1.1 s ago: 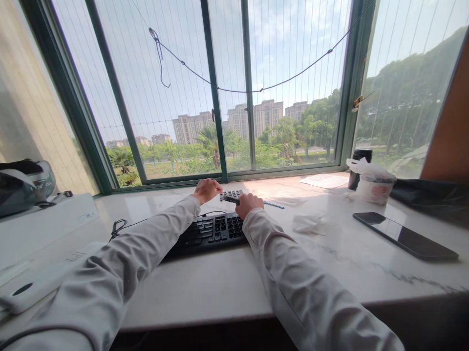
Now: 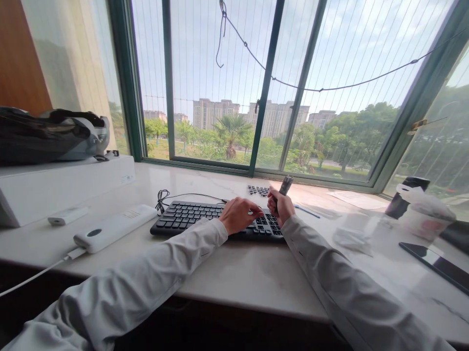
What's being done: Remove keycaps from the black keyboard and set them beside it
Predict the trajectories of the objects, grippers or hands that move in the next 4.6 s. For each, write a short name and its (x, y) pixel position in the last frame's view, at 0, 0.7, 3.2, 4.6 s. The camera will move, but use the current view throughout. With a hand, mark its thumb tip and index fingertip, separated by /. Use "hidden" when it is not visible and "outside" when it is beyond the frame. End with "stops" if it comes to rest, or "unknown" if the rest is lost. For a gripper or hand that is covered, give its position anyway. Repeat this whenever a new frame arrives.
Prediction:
dark handheld keycap puller tool: (283, 191) (284, 195) (282, 216) (287, 205)
left hand: (264, 214)/(263, 213) (267, 218)/(263, 221) (270, 231)/(260, 230) (270, 232)/(264, 228)
right hand: (269, 185)/(270, 196) (270, 189)/(273, 200) (262, 214)/(268, 231) (270, 201)/(275, 217)

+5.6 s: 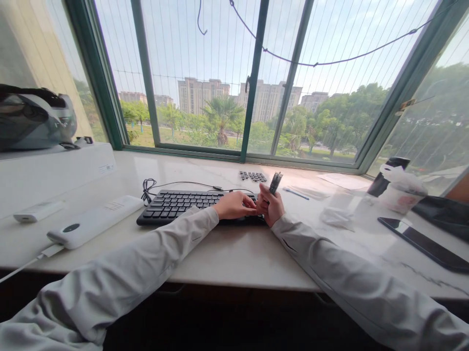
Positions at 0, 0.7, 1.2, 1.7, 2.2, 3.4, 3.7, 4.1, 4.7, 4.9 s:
dark handheld keycap puller tool: (273, 186) (279, 197) (262, 192) (261, 195) (261, 194) (274, 183) stops
black keycap: hidden hidden (250, 192) (250, 192) (249, 192) (238, 183) (247, 178) hidden hidden hidden
left hand: (260, 214)/(256, 213) (260, 208)/(256, 209) (253, 194)/(249, 194) (252, 194)/(252, 192) (253, 197)/(251, 191) (239, 187)/(238, 184) (247, 181)/(248, 178) stops
right hand: (259, 184)/(267, 199) (256, 195)/(267, 210) (256, 194)/(258, 193) (259, 198)/(255, 191) (258, 197)/(255, 192) (280, 186)/(279, 188) stops

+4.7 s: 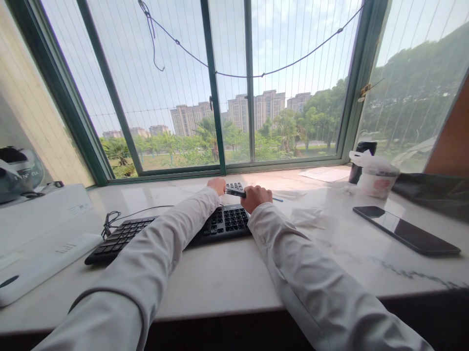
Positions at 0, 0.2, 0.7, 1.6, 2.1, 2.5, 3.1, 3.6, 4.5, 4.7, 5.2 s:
dark handheld keycap puller tool: (237, 193) (237, 193) (238, 193) (243, 185) (230, 190) (226, 195) (225, 198) (225, 199) (220, 198) (217, 197) (218, 201)
left hand: (224, 194)/(224, 192) (224, 194)/(224, 192) (220, 192)/(221, 187) (212, 216)/(212, 217) (212, 216)/(213, 216) (212, 220)/(212, 221) (203, 225)/(203, 227) (204, 226)/(202, 229) (210, 230)/(212, 227) stops
right hand: (245, 196)/(247, 197) (245, 196)/(246, 197) (245, 196)/(247, 197) (230, 187)/(233, 196) (215, 184)/(220, 197) (210, 187)/(216, 198) (208, 195)/(212, 203) (210, 196)/(212, 204) (205, 195)/(211, 207) (202, 198)/(210, 210) (201, 205)/(216, 217)

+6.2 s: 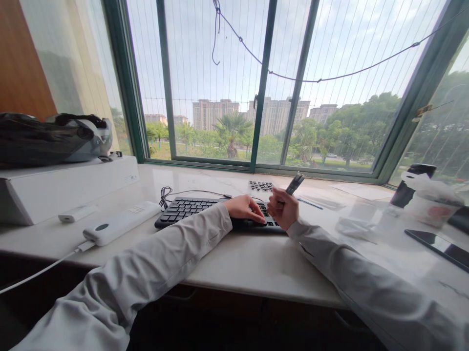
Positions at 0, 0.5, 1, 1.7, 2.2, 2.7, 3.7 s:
dark handheld keycap puller tool: (292, 186) (283, 190) (283, 192) (283, 195) (295, 184) (270, 200) (283, 196)
black keycap: hidden hidden hidden hidden hidden (259, 197) (245, 196)
left hand: (265, 222)/(263, 220) (264, 222)/(263, 219) (264, 222)/(263, 220) (263, 222)/(262, 221) (266, 213)/(262, 213) (263, 198)/(261, 196) (248, 200)/(246, 196)
right hand: (271, 188)/(281, 202) (267, 190)/(276, 201) (267, 189)/(275, 203) (266, 197)/(276, 211) (276, 183)/(285, 197) (269, 203)/(264, 195) (286, 200)/(287, 200)

